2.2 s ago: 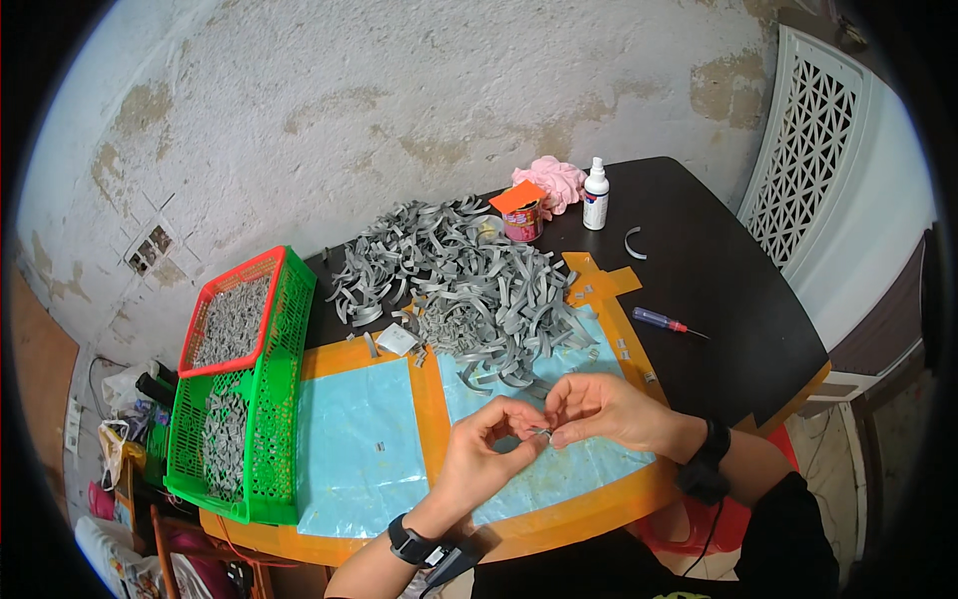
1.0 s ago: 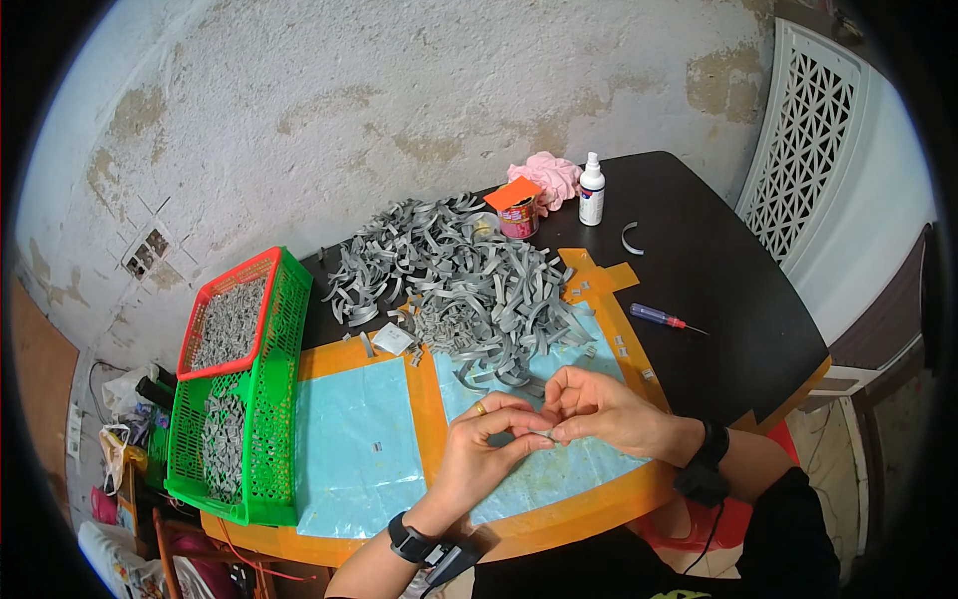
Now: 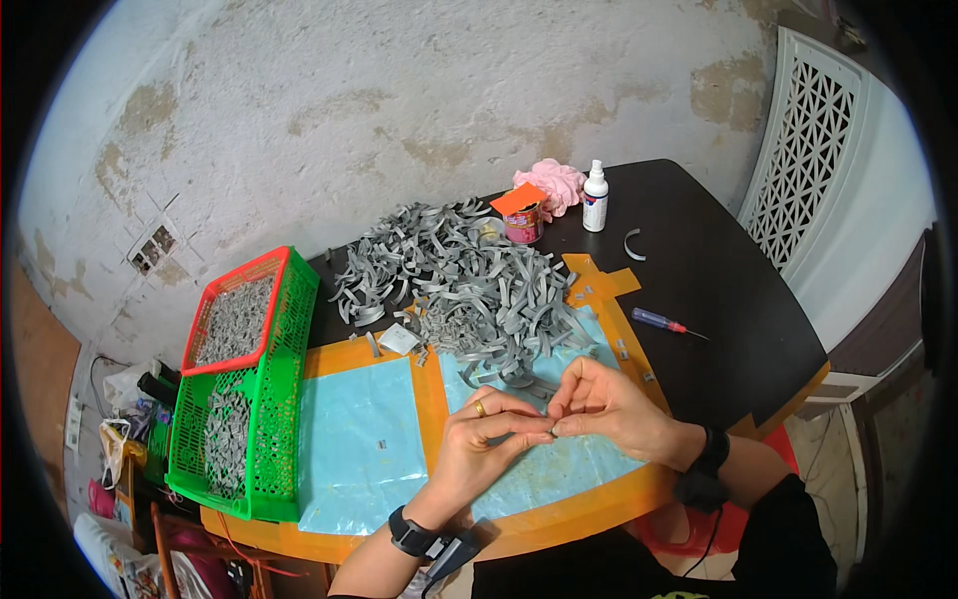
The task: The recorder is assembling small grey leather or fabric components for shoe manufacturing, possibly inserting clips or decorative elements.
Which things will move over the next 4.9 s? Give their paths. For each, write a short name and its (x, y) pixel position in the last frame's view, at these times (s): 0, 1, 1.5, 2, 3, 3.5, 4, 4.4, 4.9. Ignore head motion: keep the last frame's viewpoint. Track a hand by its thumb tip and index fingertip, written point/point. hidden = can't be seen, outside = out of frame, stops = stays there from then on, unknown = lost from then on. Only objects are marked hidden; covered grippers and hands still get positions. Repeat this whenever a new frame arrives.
left hand: (549, 439)/(548, 424) (551, 453)/(548, 433) (555, 456)/(551, 435) (553, 454)/(551, 434) (549, 439)/(546, 419) (539, 425)/(531, 405) (532, 433)/(533, 423) stops
right hand: (564, 428)/(568, 399) (564, 439)/(560, 398) (564, 439)/(561, 405) (563, 438)/(563, 407) (562, 427)/(560, 406) (563, 422)/(568, 395) (559, 428)/(569, 402) (555, 429)/(557, 410) (558, 423)/(550, 413)

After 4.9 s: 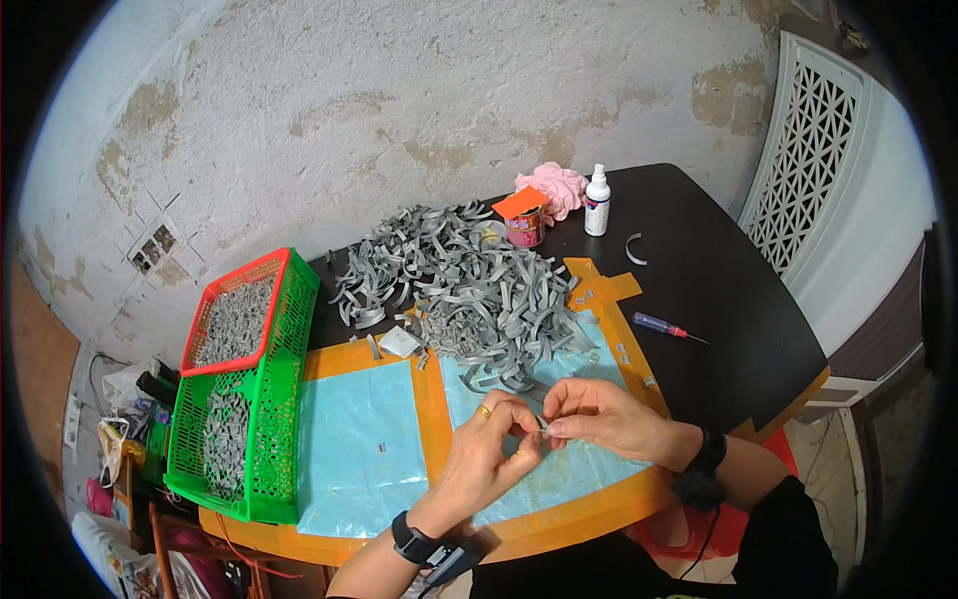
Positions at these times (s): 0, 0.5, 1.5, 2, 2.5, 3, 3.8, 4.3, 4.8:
left hand: (537, 439)/(532, 428) (544, 439)/(537, 429) (540, 438)/(535, 436) (540, 437)/(537, 432) (540, 440)/(537, 436) (541, 436)/(534, 433) (278, 377)/(268, 357) (525, 435)/(523, 423) (524, 427)/(522, 419)
right hand: (558, 427)/(550, 418) (560, 429)/(552, 423) (561, 438)/(554, 437) (560, 436)/(555, 432) (561, 443)/(557, 442) (561, 438)/(555, 436) (563, 388)/(563, 380) (570, 396)/(558, 389) (567, 410)/(564, 403)

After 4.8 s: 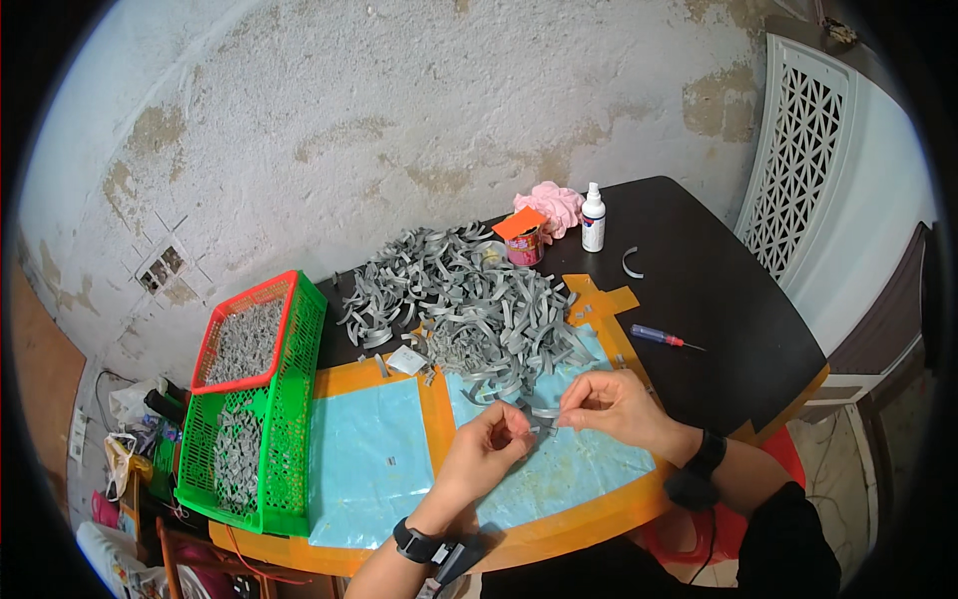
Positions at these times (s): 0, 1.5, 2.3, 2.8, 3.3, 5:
grey leather strip: (548, 413) (547, 422) (550, 434) (551, 441) (543, 438) (554, 450)
small metal buckle: (534, 428) (535, 422) (548, 436) (549, 441) (549, 434) (553, 450)
left hand: (529, 437)/(527, 430) (529, 424)/(534, 413) (540, 436)/(547, 425) (544, 442)/(552, 433) (535, 437)/(544, 428) (548, 449)/(551, 441)
right hand: (569, 420)/(566, 413) (565, 425)/(557, 422) (565, 431)/(559, 430) (565, 434)/(561, 429) (566, 430)/(556, 421) (570, 441)/(563, 441)

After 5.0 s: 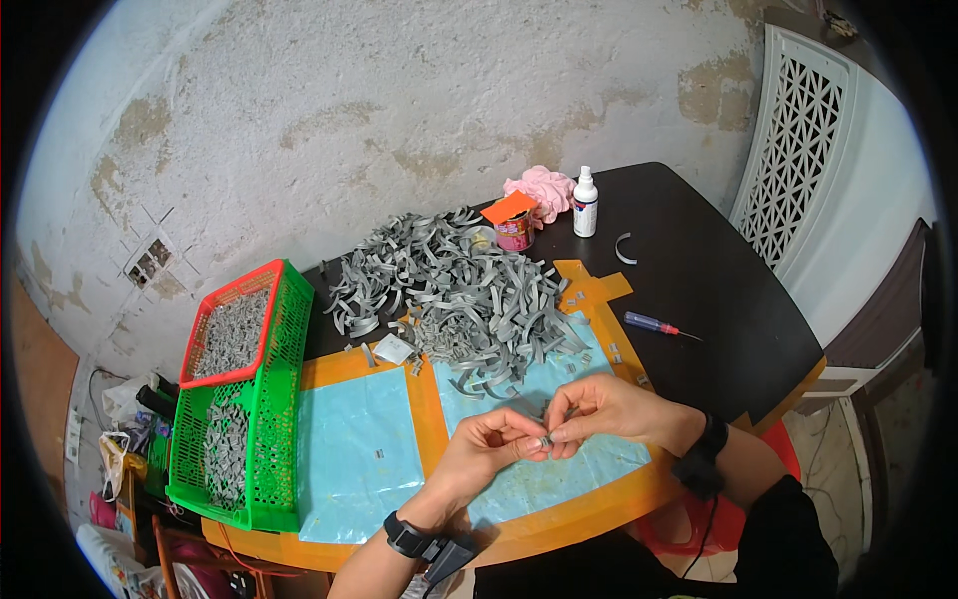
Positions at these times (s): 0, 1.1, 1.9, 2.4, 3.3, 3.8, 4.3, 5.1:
grey leather strip: (546, 442) (543, 439) (536, 433) (528, 416) (534, 433) (538, 431) (539, 428) (540, 437)
small metal buckle: (545, 442) (542, 439) (543, 430) (539, 423) (539, 431) (542, 431) (542, 428) (544, 437)
left hand: (540, 441)/(543, 432) (535, 433)/(535, 427) (544, 447)/(545, 422) (531, 431)/(533, 408) (541, 444)/(542, 429) (539, 440)/(540, 425) (538, 440)/(535, 421) (545, 444)/(534, 418)
right hand: (563, 433)/(555, 432) (556, 433)/(549, 432) (557, 426)/(557, 421) (556, 426)/(555, 425) (559, 433)/(553, 428) (556, 427)/(550, 421) (557, 427)/(553, 417) (559, 434)/(563, 412)

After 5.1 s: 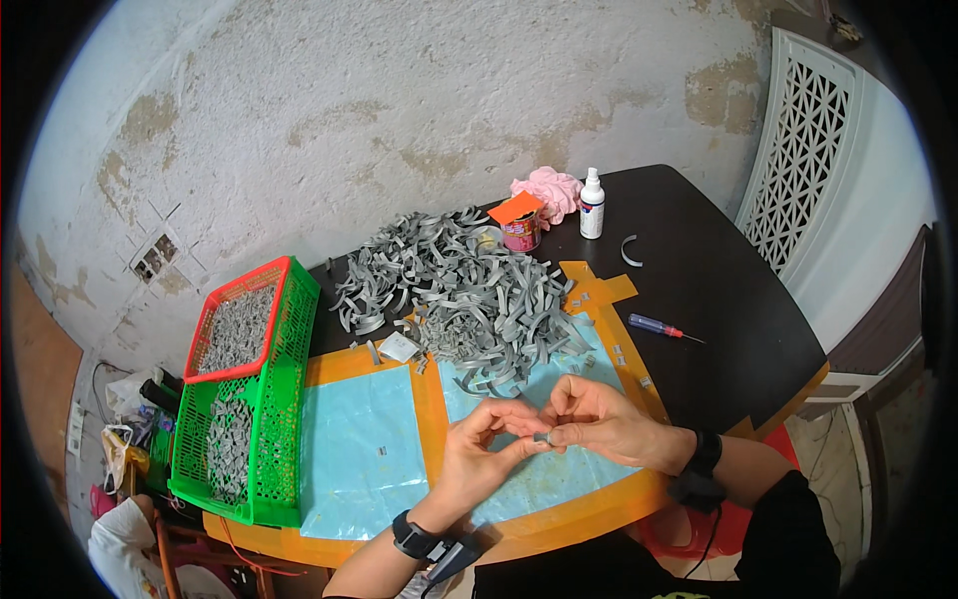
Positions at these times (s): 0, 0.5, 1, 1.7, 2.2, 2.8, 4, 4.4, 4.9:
left hand: (547, 444)/(536, 419) (549, 445)/(531, 408) (538, 438)/(539, 425) (538, 455)/(540, 444) (538, 454)/(536, 444) (533, 441)/(530, 431) (542, 431)/(537, 424) (340, 373)/(344, 369) (265, 370)/(259, 355)
right hand: (560, 435)/(565, 413) (560, 429)/(568, 408) (560, 428)/(574, 399) (555, 448)/(571, 424) (554, 442)/(570, 419) (553, 428)/(550, 430) (556, 425)/(553, 428) (583, 369)/(579, 361) (550, 414)/(542, 402)

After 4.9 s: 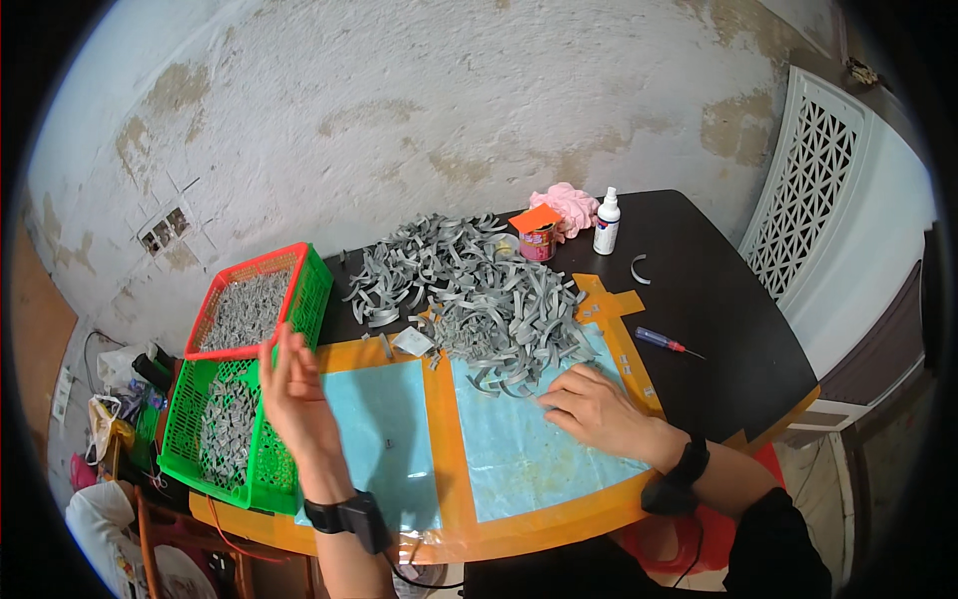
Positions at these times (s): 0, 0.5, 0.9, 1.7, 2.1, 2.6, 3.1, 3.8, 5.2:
grey leather strip: (553, 412) (548, 413) (545, 413) (564, 403) (560, 421) (557, 430) stops
left hand: (278, 353)/(271, 338) (530, 427)/(537, 411) (529, 415)/(530, 402) (552, 443)/(560, 430) (542, 421)/(549, 411) (547, 431)/(555, 421) (546, 434)/(554, 423) (534, 422)/(541, 409) (548, 435)/(549, 428)
right hand: (557, 417)/(550, 405) (563, 410)/(565, 406) (557, 424)/(554, 409) (572, 411)/(572, 403) (574, 421)/(567, 421) (571, 429)/(565, 428) (571, 434)/(565, 426) (574, 436)/(558, 423) (568, 435)/(563, 431)

